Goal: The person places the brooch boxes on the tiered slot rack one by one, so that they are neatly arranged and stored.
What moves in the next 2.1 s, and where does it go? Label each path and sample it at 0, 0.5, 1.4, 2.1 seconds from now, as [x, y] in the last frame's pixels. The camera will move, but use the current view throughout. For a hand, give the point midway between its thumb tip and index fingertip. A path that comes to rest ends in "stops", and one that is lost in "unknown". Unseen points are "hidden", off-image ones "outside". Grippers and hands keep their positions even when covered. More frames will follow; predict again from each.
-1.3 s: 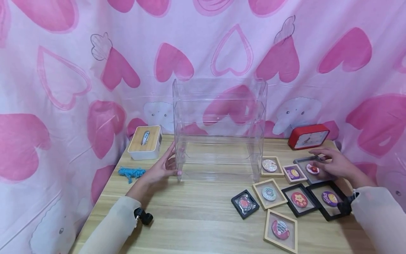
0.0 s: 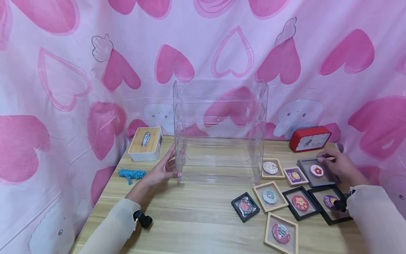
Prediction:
gray brooch box with red flower badge: [317, 170] [318, 165] [307, 127] [261, 87]
right hand: [323, 159] [329, 153] [327, 113] [281, 71]

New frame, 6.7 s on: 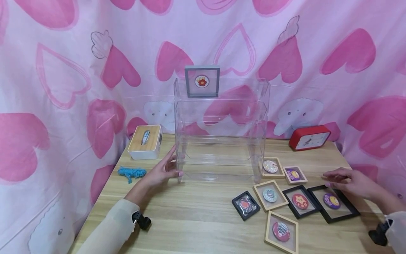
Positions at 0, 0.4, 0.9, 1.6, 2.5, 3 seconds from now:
large black brooch box with purple badge: [332, 202] [332, 202] [332, 200] [336, 187] [316, 131] [290, 99]
right hand: [330, 181] [331, 187] [332, 186] [342, 171] [333, 115] [311, 82]

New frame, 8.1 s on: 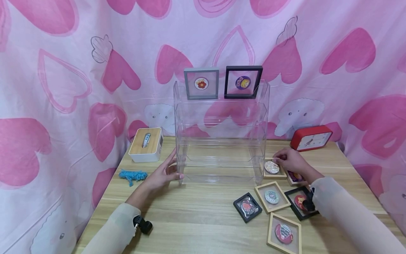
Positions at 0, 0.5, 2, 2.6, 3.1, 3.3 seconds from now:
wooden brooch box with white badge: [272, 167] [273, 166] [296, 126] [262, 109] [230, 103] [220, 103]
right hand: [276, 161] [277, 159] [308, 115] [274, 95] [238, 92] [229, 94]

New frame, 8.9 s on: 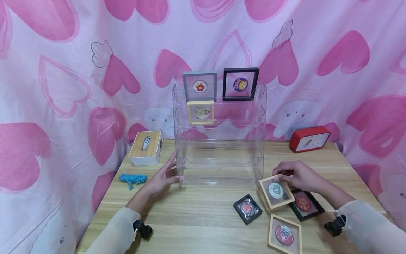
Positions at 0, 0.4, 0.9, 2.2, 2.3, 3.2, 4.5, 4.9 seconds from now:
wooden brooch box with pale green badge: [276, 191] [274, 172] [262, 130] [239, 113] stops
right hand: [276, 179] [279, 161] [272, 119] [247, 105] [247, 105] [267, 112] [301, 172] [301, 172]

